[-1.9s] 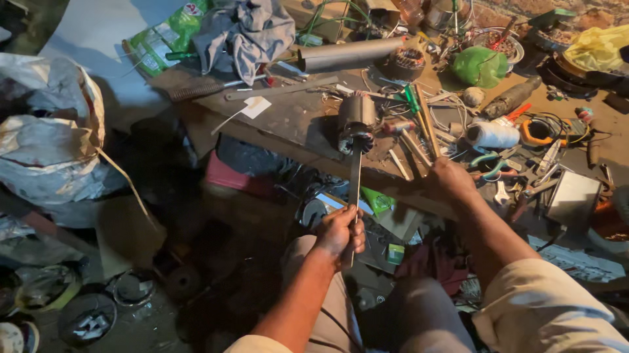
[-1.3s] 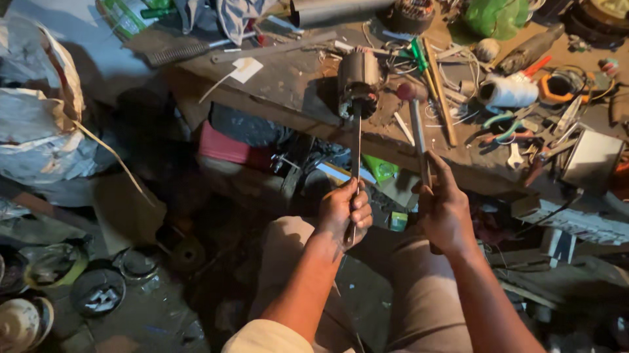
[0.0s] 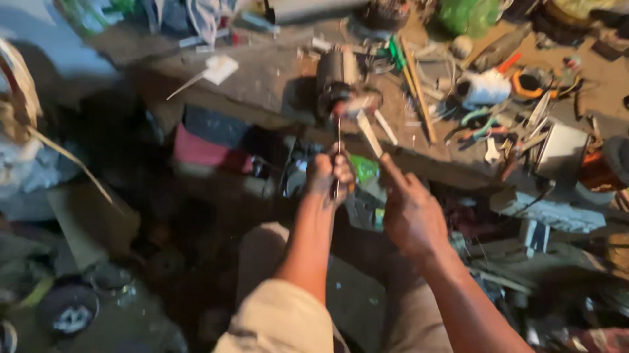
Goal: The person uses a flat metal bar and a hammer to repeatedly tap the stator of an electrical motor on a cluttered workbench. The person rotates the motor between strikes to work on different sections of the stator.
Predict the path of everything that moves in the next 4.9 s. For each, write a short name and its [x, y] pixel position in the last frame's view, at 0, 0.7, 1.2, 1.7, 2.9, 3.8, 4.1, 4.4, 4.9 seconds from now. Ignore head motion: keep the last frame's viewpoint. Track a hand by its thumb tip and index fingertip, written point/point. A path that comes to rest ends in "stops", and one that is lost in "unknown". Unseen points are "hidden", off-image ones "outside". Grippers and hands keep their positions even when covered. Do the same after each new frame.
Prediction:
flat metal bar: [338, 149] [342, 164] [343, 172] [337, 167] [338, 157] [333, 146] [337, 158] [337, 165] [334, 166]
small hammer with red-faced head: [378, 149] [373, 157] [400, 189] [395, 188] [392, 144] [362, 150] [362, 163] [397, 168] [393, 185]
left hand: [334, 143]/[339, 143] [334, 165]/[338, 174] [345, 175]/[346, 188] [340, 172]/[343, 183] [331, 156]/[332, 168] [327, 140]/[331, 148] [330, 152]/[333, 162] [335, 171]/[337, 179] [333, 174]/[336, 184]
right hand: [390, 192]/[382, 153] [386, 209]/[381, 162] [403, 226]/[406, 190] [400, 225]/[405, 190] [396, 179]/[392, 142] [382, 196]/[371, 153] [379, 202]/[369, 162] [401, 208]/[403, 174] [396, 220]/[401, 187]

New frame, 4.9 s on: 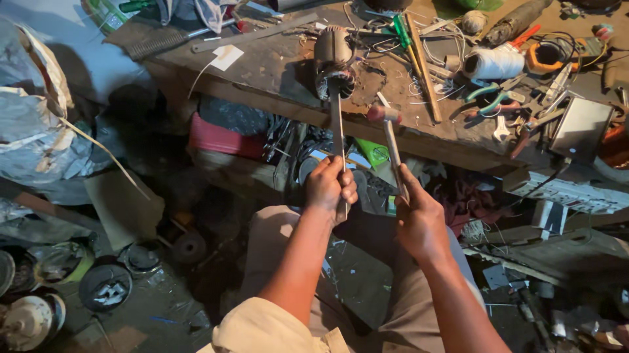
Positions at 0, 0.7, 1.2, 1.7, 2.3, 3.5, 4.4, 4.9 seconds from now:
flat metal bar: [338, 149] [337, 150] [340, 142] [333, 135] [338, 138] [340, 152] stops
small hammer with red-faced head: [396, 165] [364, 150] [379, 127] [370, 132] [364, 134] [396, 175] [392, 173] [392, 173]
left hand: [338, 157]/[341, 166] [335, 158]/[337, 167] [332, 147]/[336, 159] [330, 121]/[334, 130] [333, 136]/[336, 145] [339, 157]/[342, 167] stops
right hand: [400, 200]/[404, 166] [375, 186]/[371, 152] [379, 168]/[382, 131] [379, 163]/[370, 128] [378, 173]/[367, 137] [399, 206]/[403, 174] stops

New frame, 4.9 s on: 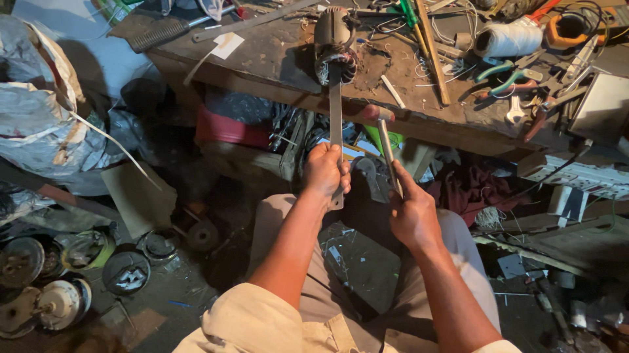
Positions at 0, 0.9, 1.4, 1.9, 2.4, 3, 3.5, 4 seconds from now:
flat metal bar: [336, 137] [336, 136] [337, 137] [332, 131] [335, 127] [338, 131] [359, 137] [352, 140]
small hammer with red-faced head: [390, 163] [356, 132] [393, 111] [369, 122] [359, 124] [363, 130] [408, 159] [412, 161]
left hand: [336, 143]/[339, 155] [334, 140]/[335, 148] [331, 143]/[332, 152] [329, 124]/[333, 134] [330, 117]/[331, 130] [333, 124]/[335, 134] [359, 148]/[364, 158] [352, 145]/[355, 156]
right hand: [394, 195]/[397, 161] [365, 168]/[364, 131] [387, 154]/[398, 118] [375, 154]/[371, 117] [371, 162]/[367, 124] [375, 169]/[371, 136] [407, 194]/[415, 160] [417, 202]/[419, 158]

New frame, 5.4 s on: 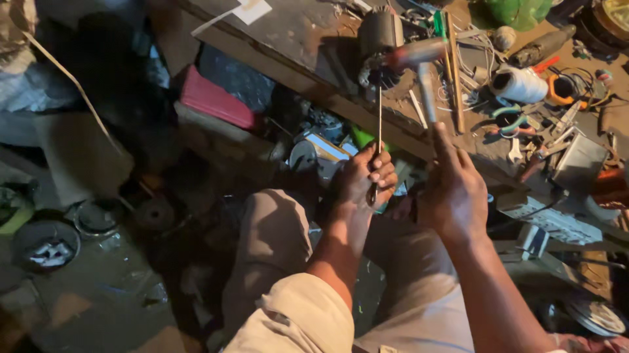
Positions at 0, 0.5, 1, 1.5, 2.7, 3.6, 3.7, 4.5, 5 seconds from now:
flat metal bar: [378, 139] [369, 134] [383, 147] [380, 143] [375, 127] [372, 159] [380, 170] [397, 213] [402, 218]
small hammer with red-faced head: [432, 122] [394, 135] [429, 143] [445, 157] [412, 111] [433, 165] [434, 184] [384, 196] [392, 198]
cylindrical motor stator: [380, 43] [380, 43] [380, 43] [380, 43] [380, 43] [380, 43] [380, 43] [381, 55] [368, 56]
left hand: [373, 145]/[376, 150] [368, 124]/[371, 138] [379, 160]/[382, 166] [379, 148]/[383, 158] [370, 130]/[374, 136] [367, 173]/[374, 178] [374, 187]/[379, 199] [373, 63]/[394, 40] [373, 68]/[381, 58]
right hand: [432, 170]/[440, 129] [416, 185]/[405, 139] [432, 182]/[438, 143] [449, 192]/[454, 157] [420, 156]/[419, 112] [424, 204]/[434, 164] [416, 211]/[421, 188] [386, 214]/[377, 219] [391, 217]/[383, 224]

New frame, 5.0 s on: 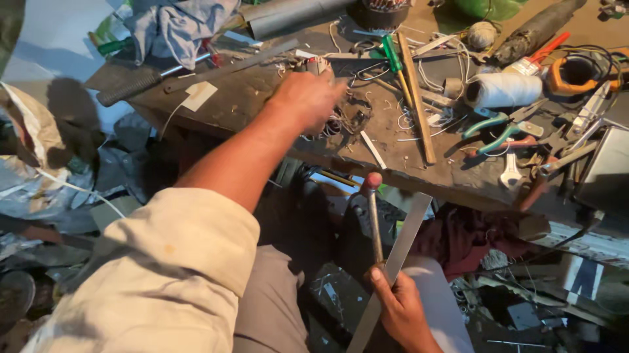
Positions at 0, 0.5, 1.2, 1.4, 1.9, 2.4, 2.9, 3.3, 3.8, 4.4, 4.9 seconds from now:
flat metal bar: [391, 273] [390, 277] [407, 284] [347, 277] [319, 212] [317, 204] [314, 202] [314, 206] [318, 192] [321, 218] [317, 212]
small hammer with red-faced head: [377, 247] [377, 250] [395, 243] [432, 243] [422, 245] [390, 232] [358, 212] [344, 204] [351, 196] [384, 227] [382, 222]
cylindrical motor stator: [316, 94] [313, 96] [303, 89] stops
left hand: [323, 107]/[335, 90] [296, 138]/[290, 94] [379, 335]/[382, 326] [341, 306]/[347, 318] [322, 223]/[328, 236] [321, 209]/[323, 221] [317, 206]/[321, 218] [313, 207]/[316, 224] [314, 197]/[319, 207] [323, 232]/[328, 243] [320, 220]/[322, 233]
right hand: [376, 273]/[370, 280] [376, 276]/[372, 283] [403, 265]/[400, 248] [425, 268]/[436, 231] [418, 291]/[430, 239] [397, 270]/[396, 231] [380, 250]/[364, 209] [361, 243]/[344, 203] [365, 238]/[354, 196] [390, 258]/[390, 220] [392, 258]/[392, 220]

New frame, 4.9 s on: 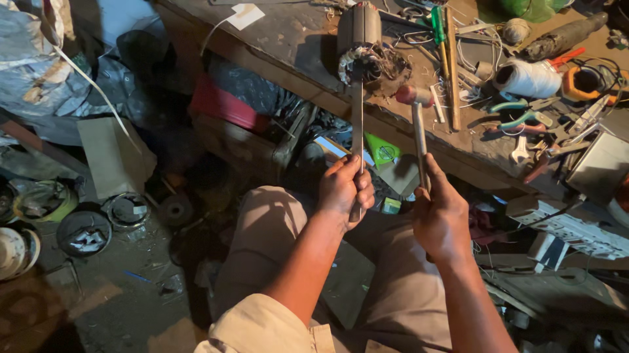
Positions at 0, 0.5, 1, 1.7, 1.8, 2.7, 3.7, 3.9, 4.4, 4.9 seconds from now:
flat metal bar: [357, 147] [357, 139] [357, 128] [360, 121] [356, 126] [365, 137] [362, 138] [363, 135] [364, 145] [363, 140]
small hammer with red-faced head: [423, 157] [409, 120] [391, 122] [409, 114] [392, 123] [422, 156] [413, 120] [409, 120] [426, 146] [427, 152]
left hand: [357, 156]/[358, 167] [354, 148]/[355, 166] [357, 126]/[360, 135] [351, 121]/[355, 129] [352, 126]/[352, 143] [366, 147]/[366, 158] [359, 149]/[360, 162] [359, 146]/[360, 160] [363, 166]/[364, 180] [362, 152]/[363, 165]
right hand: [424, 189]/[433, 155] [409, 166]/[414, 127] [400, 161]/[391, 124] [408, 157]/[408, 117] [402, 165]/[394, 134] [425, 191]/[430, 158] [414, 165]/[419, 120] [415, 161]/[412, 121] [427, 181]/[436, 146] [427, 184]/[435, 150]

